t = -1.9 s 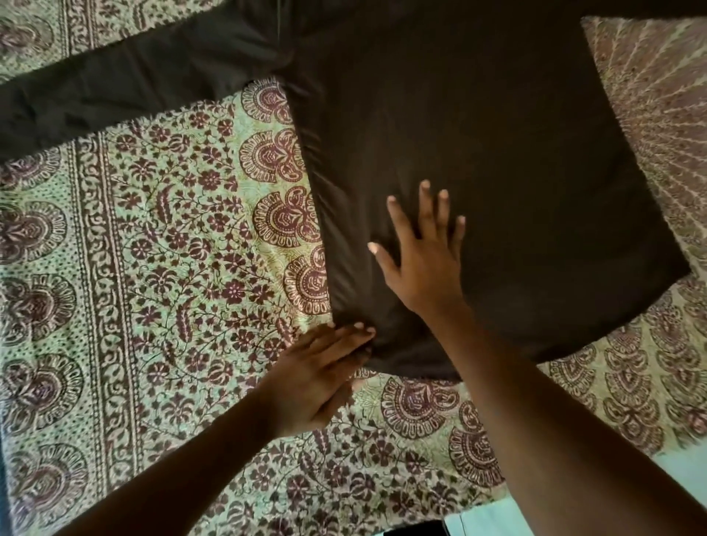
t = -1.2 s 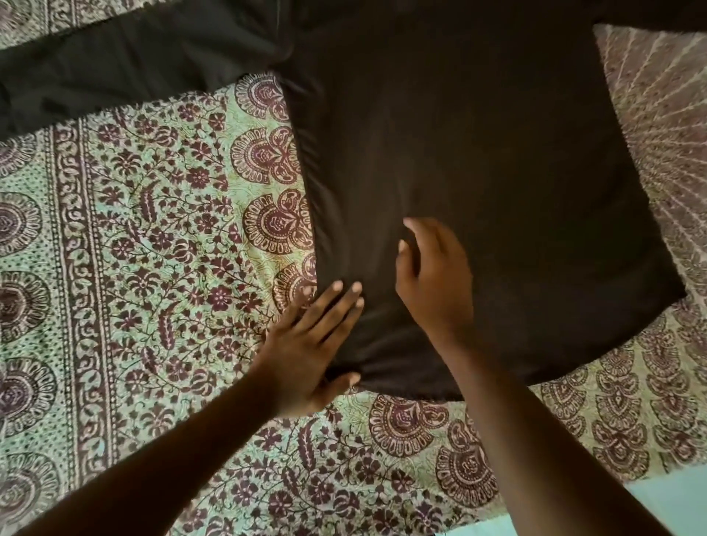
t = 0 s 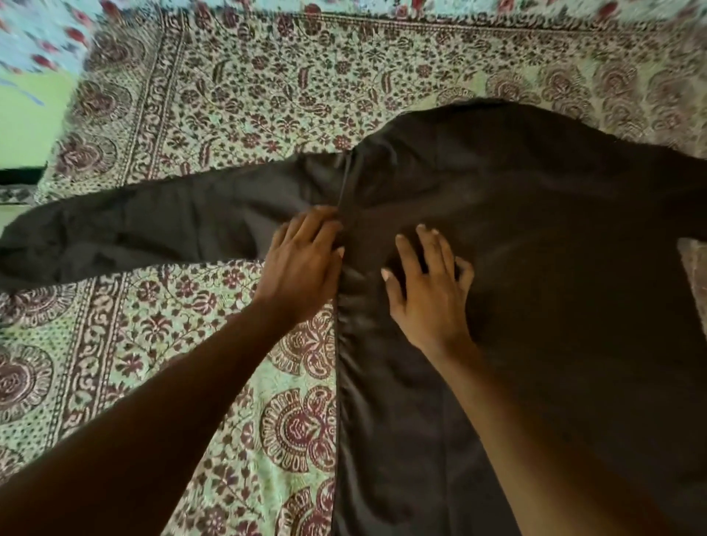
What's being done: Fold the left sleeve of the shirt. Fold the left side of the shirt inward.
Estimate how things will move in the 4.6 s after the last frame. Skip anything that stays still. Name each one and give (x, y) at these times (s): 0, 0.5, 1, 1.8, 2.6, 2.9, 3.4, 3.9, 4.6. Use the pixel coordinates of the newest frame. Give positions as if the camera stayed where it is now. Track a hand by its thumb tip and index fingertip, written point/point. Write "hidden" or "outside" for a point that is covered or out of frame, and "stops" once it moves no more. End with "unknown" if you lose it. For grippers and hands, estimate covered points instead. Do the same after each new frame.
left hand: (339, 252)/(339, 228) (373, 148)/(357, 138) (374, 138)/(369, 121) (421, 225)/(416, 163) (404, 452)/(401, 371) outside/(371, 479) outside outside/(382, 525) (97, 378)/(85, 346)
right hand: (392, 269)/(406, 242) (399, 231)/(414, 210) (399, 233)/(414, 209) (511, 186)/(536, 161) (423, 396)/(449, 352) outside/(405, 492) outside/(453, 485) outside (221, 406)/(218, 377)

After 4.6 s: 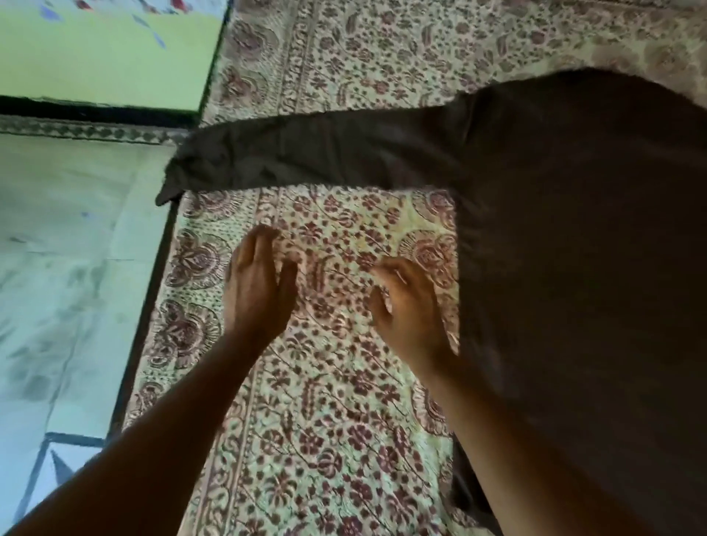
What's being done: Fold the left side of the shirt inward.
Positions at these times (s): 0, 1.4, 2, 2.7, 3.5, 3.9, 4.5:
dark brown long-sleeved shirt: (597, 282) (591, 267) (597, 287) (621, 281) (648, 281) (662, 295) (679, 312)
left hand: (291, 255)/(275, 233) (398, 241)/(404, 216) (517, 202)/(482, 179) (650, 210)/(602, 183) (615, 237)/(617, 212) (561, 318)/(551, 278) (587, 434)/(576, 370)
right hand: (379, 291)/(375, 270) (411, 184)/(410, 173) (687, 296)/(663, 278) outside outside (650, 261)/(650, 236) (561, 323)/(576, 321)

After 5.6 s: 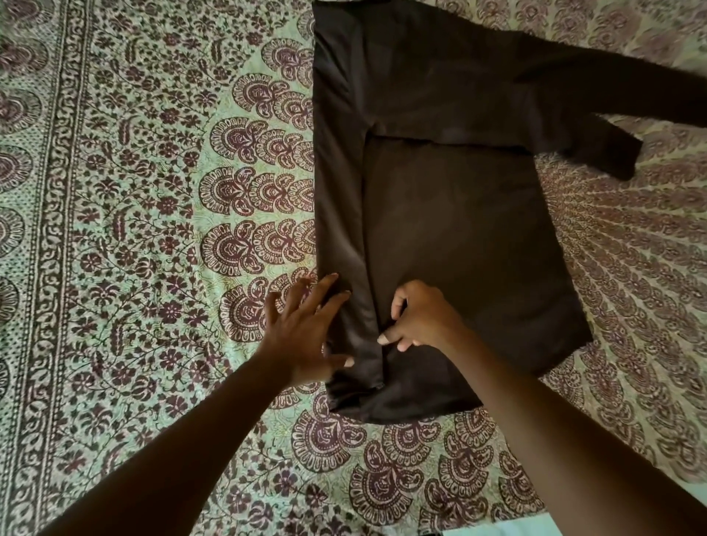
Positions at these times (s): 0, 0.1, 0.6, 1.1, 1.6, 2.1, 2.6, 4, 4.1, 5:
dark brown long-sleeved shirt: (436, 204) (438, 202) (442, 200) (423, 167) (410, 148) (412, 151) (411, 157) (430, 201) stops
left hand: (351, 359)/(345, 288) (350, 317)/(343, 278) (349, 173)/(342, 147) (335, 102)/(313, 80) (299, 91)/(296, 88) (308, 90)/(293, 89) (333, 174)/(326, 151) (395, 363)/(367, 326) (399, 374)/(375, 337) (355, 345)/(333, 303)
right hand: (380, 343)/(396, 321) (377, 302)/(398, 291) (393, 138)/(394, 130) (347, 35)/(367, 34) (338, 24)/(350, 19) (332, 25)/(342, 18) (332, 95)/(332, 89) (355, 286)/(351, 260) (359, 296)/(351, 271) (364, 303)/(357, 275)

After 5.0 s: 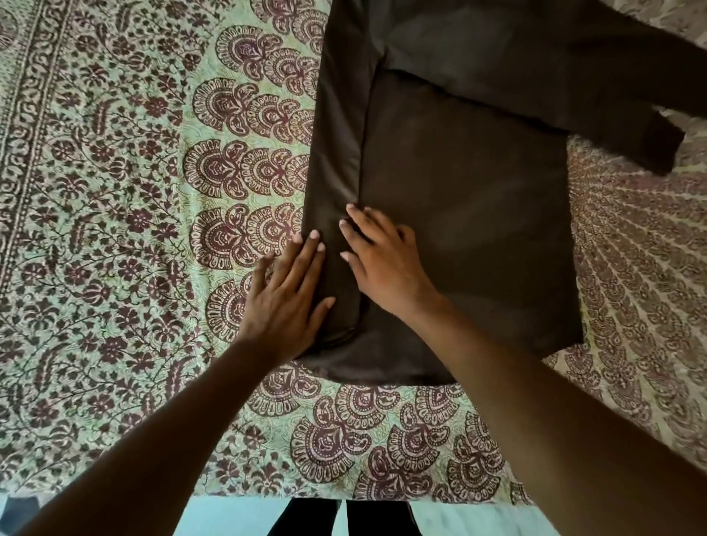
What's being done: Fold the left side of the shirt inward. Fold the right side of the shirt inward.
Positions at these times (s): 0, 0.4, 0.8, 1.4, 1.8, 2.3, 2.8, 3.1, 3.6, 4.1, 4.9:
dark brown long-sleeved shirt: (442, 155) (442, 155) (446, 154) (446, 157) (444, 153) (444, 153) (444, 153) (444, 153) (443, 134) (451, 137) (445, 153)
left hand: (328, 295)/(315, 247) (331, 354)/(315, 295) (303, 358)/(299, 342) (302, 376)/(302, 373) (324, 289)/(315, 247) (327, 310)/(322, 277) (429, 214)/(417, 192) (532, 127)/(528, 76) (545, 86)/(529, 82) (420, 138)/(437, 114) (352, 219)/(340, 160)
right hand: (347, 253)/(347, 224) (354, 330)/(355, 281) (355, 331)/(356, 282) (354, 334)/(355, 285) (342, 283)/(352, 243) (359, 342)/(358, 298) (493, 226)/(494, 207) (609, 117)/(624, 98) (617, 109)/(625, 102) (410, 195)/(421, 191) (404, 225)/(420, 233)

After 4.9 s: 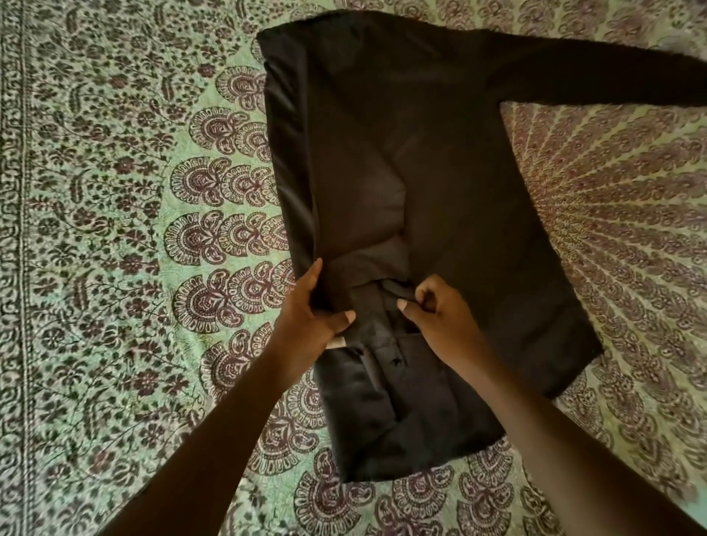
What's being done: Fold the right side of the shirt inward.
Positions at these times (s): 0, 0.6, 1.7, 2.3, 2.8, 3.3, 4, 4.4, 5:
dark brown long-sleeved shirt: (414, 221) (412, 215) (407, 204) stops
left hand: (351, 313)/(320, 258) (347, 350)/(324, 295) (288, 86)/(288, 60) (323, 124)/(325, 122) (341, 273)/(338, 249) (364, 390)/(350, 293) (384, 391)/(355, 303) (412, 302)/(398, 266) (633, 140)/(621, 104)
right hand: (400, 302)/(418, 308) (396, 356)/(412, 339) (379, 166)/(386, 169) (378, 161)/(385, 154) (374, 220)/(370, 205) (399, 365)/(386, 312) (402, 383)/(384, 318) (455, 280)/(449, 265) (695, 140)/(697, 131)

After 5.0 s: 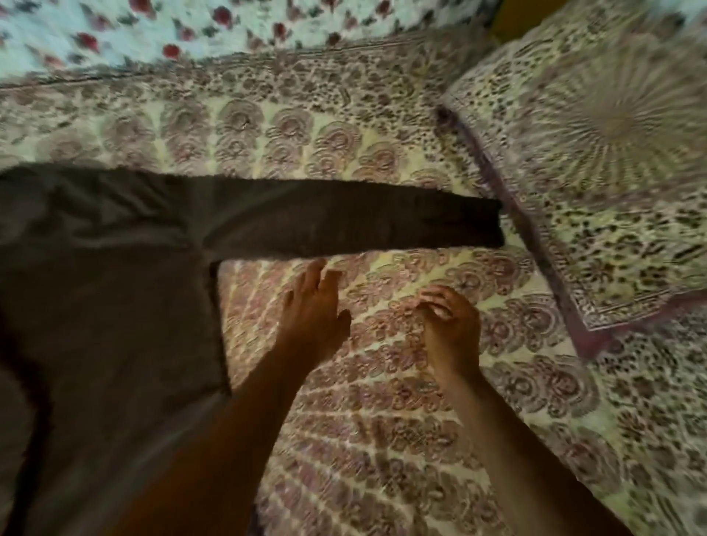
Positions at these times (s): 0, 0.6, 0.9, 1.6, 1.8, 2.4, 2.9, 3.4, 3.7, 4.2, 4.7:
dark brown long-sleeved shirt: (77, 365) (118, 327) (87, 360) (133, 388) (159, 371) (177, 364) (134, 385) (119, 385) (100, 377) (98, 394) (80, 395)
left hand: (350, 310)/(337, 266) (382, 295)/(355, 233) (305, 221)/(317, 225) outside outside outside (57, 345)/(52, 298) (60, 322)/(76, 290) (114, 399)/(124, 346) (138, 509)/(156, 462) outside
right hand: (415, 306)/(417, 294) (438, 217)/(441, 216) (364, 236)/(363, 239) (164, 248)/(181, 260) (86, 273)/(107, 269) outside (129, 329)/(150, 294) (147, 379)/(161, 347) (179, 475)/(200, 408) outside outside

